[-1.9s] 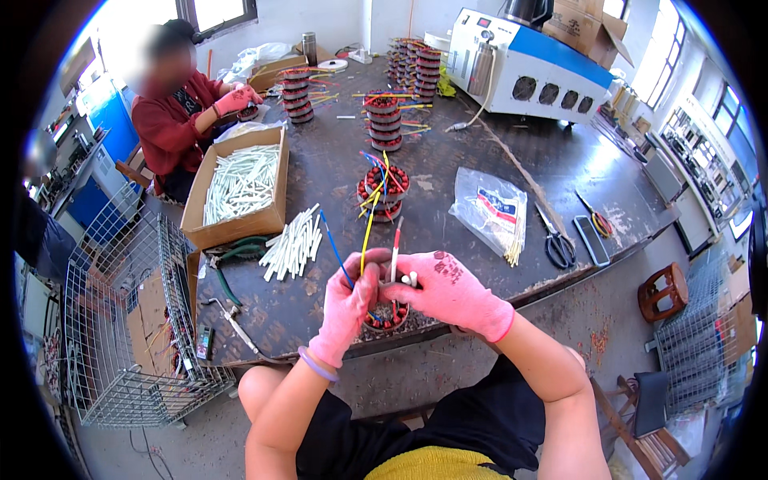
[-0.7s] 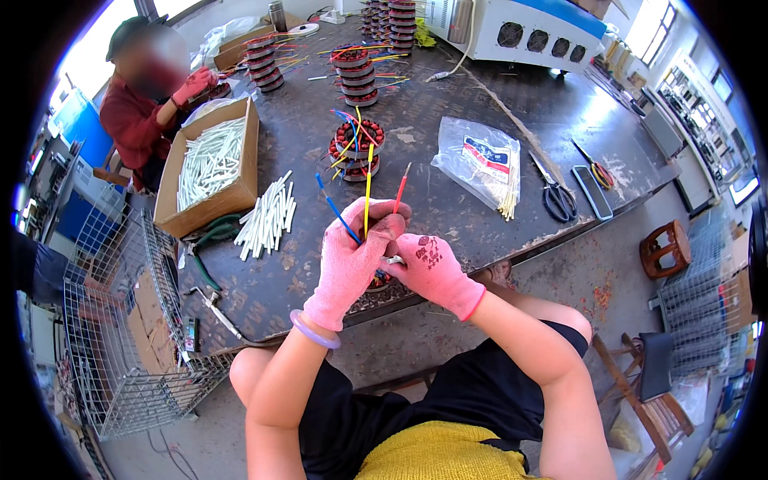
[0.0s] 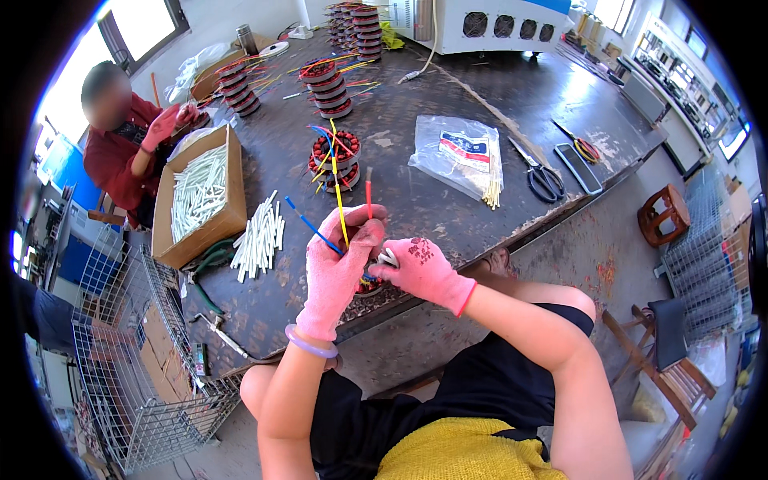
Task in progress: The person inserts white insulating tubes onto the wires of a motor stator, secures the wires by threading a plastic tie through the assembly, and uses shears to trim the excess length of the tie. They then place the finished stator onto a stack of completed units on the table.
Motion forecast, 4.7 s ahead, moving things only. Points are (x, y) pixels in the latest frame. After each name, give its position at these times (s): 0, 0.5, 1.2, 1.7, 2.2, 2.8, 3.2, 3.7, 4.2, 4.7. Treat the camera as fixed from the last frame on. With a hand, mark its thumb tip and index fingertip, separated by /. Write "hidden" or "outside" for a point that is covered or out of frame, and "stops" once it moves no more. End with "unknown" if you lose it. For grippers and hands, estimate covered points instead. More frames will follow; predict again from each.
red-coiled stator with three colored leads: (368, 280) (369, 280) (367, 276) hidden hidden (375, 295) hidden hidden hidden (369, 276)
white insulating tube: (384, 258) (378, 275) (411, 210) (366, 198) (360, 243) hidden hidden hidden hidden (383, 268)
white insulating tube: (391, 256) (384, 271) (428, 180) (376, 174) (404, 211) (398, 274) (394, 273) (389, 266) (405, 265) (422, 264)
left hand: (369, 227)/(380, 215) (368, 228)/(378, 220) (367, 256)/(356, 255) (382, 267)/(359, 272) (389, 270)/(371, 259) (390, 261)/(392, 229) (379, 239)/(392, 222) (375, 226)/(386, 217) (372, 232)/(376, 223) (368, 233)/(339, 205)
right hand: (373, 270)/(387, 260) (378, 277)/(379, 263) (384, 229)/(385, 222) (327, 237)/(344, 212) (357, 268)/(345, 226) (382, 283)/(382, 267) (391, 278)/(394, 263) (380, 278)/(384, 268) (383, 280)/(387, 271) (412, 281)/(405, 275)

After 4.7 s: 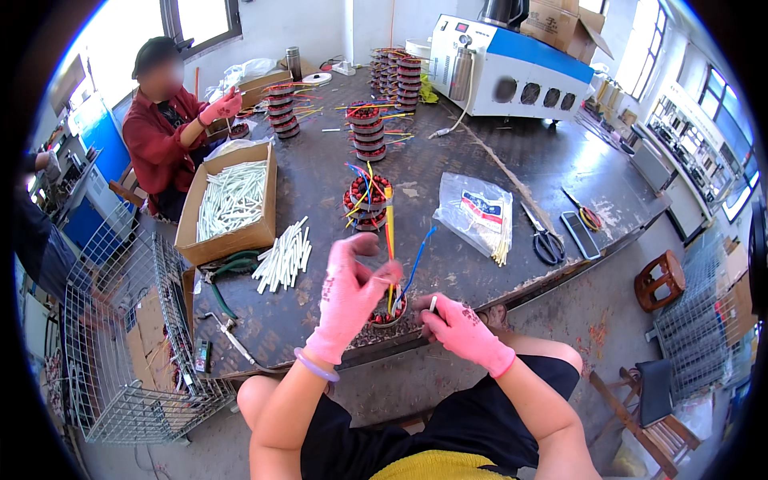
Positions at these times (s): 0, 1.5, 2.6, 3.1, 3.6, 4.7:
red-coiled stator with three colored leads: (388, 307) (389, 309) (394, 324) (379, 316) (375, 310) (387, 314)
white insulating tube: (432, 305) (431, 228) hidden (372, 301) (376, 287) (391, 303)
left hand: (394, 270)/(371, 241) (392, 299)/(395, 280) (395, 289)/(400, 272) (378, 314)/(374, 305) (366, 302)/(365, 293) (385, 289)/(397, 282)
right hand: (422, 318)/(415, 313) (413, 235)/(406, 239) (388, 327)/(397, 317) (388, 331)/(389, 293) (386, 332)/(388, 301) (388, 318)/(395, 309)

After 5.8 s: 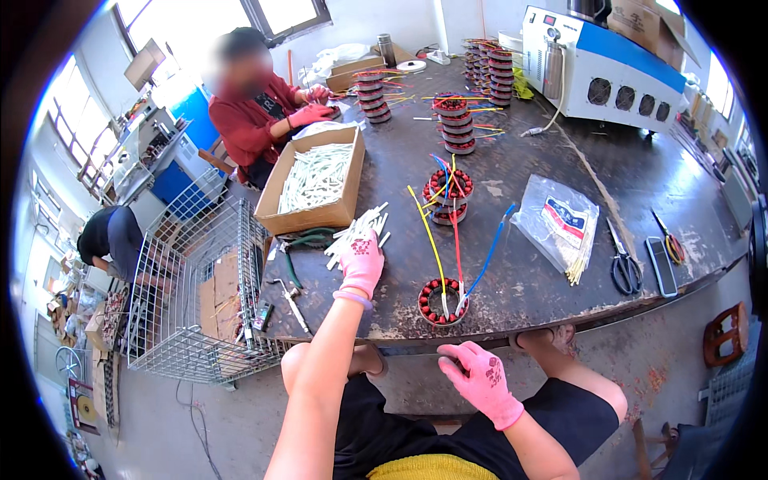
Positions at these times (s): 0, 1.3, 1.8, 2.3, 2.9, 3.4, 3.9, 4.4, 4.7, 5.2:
white insulating tube: (462, 292) (462, 292) (462, 292) (462, 292) (462, 292) (462, 292) (462, 292) (447, 301) (450, 306) (455, 313)
white insulating tube: (462, 306) (462, 306) (462, 306) (462, 306) (462, 306) (462, 306) (462, 306) (462, 306) (462, 306) (448, 319)
white insulating tube: hidden (440, 365) (439, 364) (439, 360) (431, 322) (429, 321) (427, 319) (425, 318) (427, 320) hidden
left hand: (378, 251)/(371, 243) (433, 335)/(444, 312) (435, 335)/(442, 311) (432, 333)/(442, 312) (435, 327)/(438, 298) (434, 323)/(428, 279) (416, 329)/(429, 278) (430, 339)/(420, 312) (429, 338)/(421, 316) (430, 340)/(429, 319)
right hand: (442, 364)/(443, 353) (438, 368)/(437, 368) (440, 368)/(437, 368) (440, 364)/(438, 362) (442, 337)/(446, 330) (444, 330)/(451, 290) (457, 307)/(451, 286) (436, 307)/(436, 305) (441, 310)/(439, 307) (441, 322)/(438, 318)

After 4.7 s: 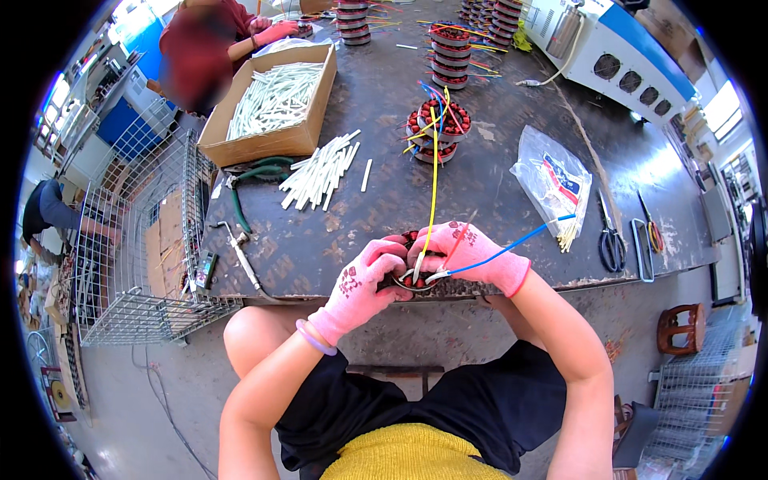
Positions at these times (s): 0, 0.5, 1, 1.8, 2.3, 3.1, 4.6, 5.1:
white insulating tube: (437, 276) (438, 280) (437, 283) (434, 278) (422, 280) (403, 283) hidden hidden
white plastic cable tie: hidden hidden hidden hidden hidden hidden (561, 256) (487, 296)
left hand: (405, 296)/(400, 271) (407, 298)/(409, 275) (404, 295)/(410, 275) (401, 293)/(407, 274) (406, 299)/(423, 278) (387, 290)/(393, 280) (404, 281)/(415, 270) (406, 282)/(416, 270)
right hand: (422, 263)/(418, 259) (426, 280)/(420, 274) (433, 261)/(430, 247) (442, 282)/(438, 264) (430, 280)/(429, 266) (424, 293)/(417, 277) (544, 287)/(544, 278) (510, 332)/(508, 319)

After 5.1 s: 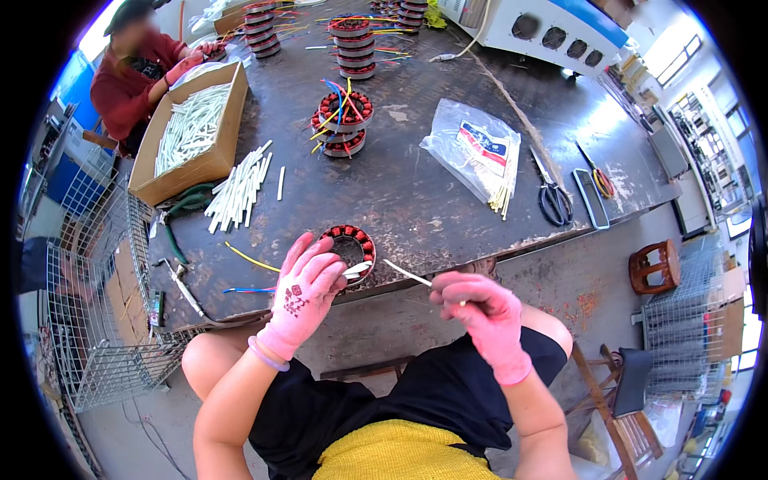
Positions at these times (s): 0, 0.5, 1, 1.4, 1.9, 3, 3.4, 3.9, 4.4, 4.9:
white plastic cable tie: (418, 278) (368, 324) (361, 311) (355, 297) (345, 256) (343, 273) (344, 279) (345, 280) (344, 285) (333, 272)
left hand: (341, 279)/(346, 265) (345, 280)/(349, 264) (342, 279)/(352, 260) (341, 279)/(348, 238) (341, 280)/(345, 235) (349, 280)/(362, 260) (348, 279)/(362, 260) (348, 280)/(362, 260) (351, 279)/(360, 265) (356, 276)/(360, 264)
right hand: (451, 311)/(445, 298) (395, 376)/(392, 360) (382, 351)/(376, 333) (374, 348)/(366, 332) (369, 290)/(359, 285) (365, 281)/(358, 289) (369, 286)/(359, 289) (368, 289)/(360, 292) (361, 275)/(362, 285) (368, 268)/(364, 259)

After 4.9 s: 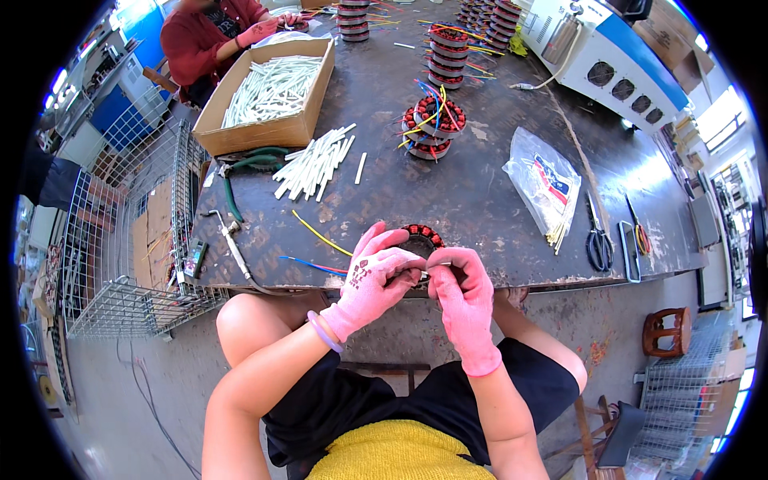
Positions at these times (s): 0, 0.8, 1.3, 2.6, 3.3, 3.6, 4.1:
white plastic cable tie: (427, 266) (423, 254) (482, 259) stops
white plastic cable tie: hidden hidden hidden (481, 309) (435, 321) (433, 316) (434, 261)
right hand: (435, 269)/(434, 260) (423, 252)/(423, 252) (516, 245)/(517, 232) (493, 353)/(493, 354) (439, 376)/(442, 370) (432, 359)/(437, 350) (424, 308)/(423, 294)

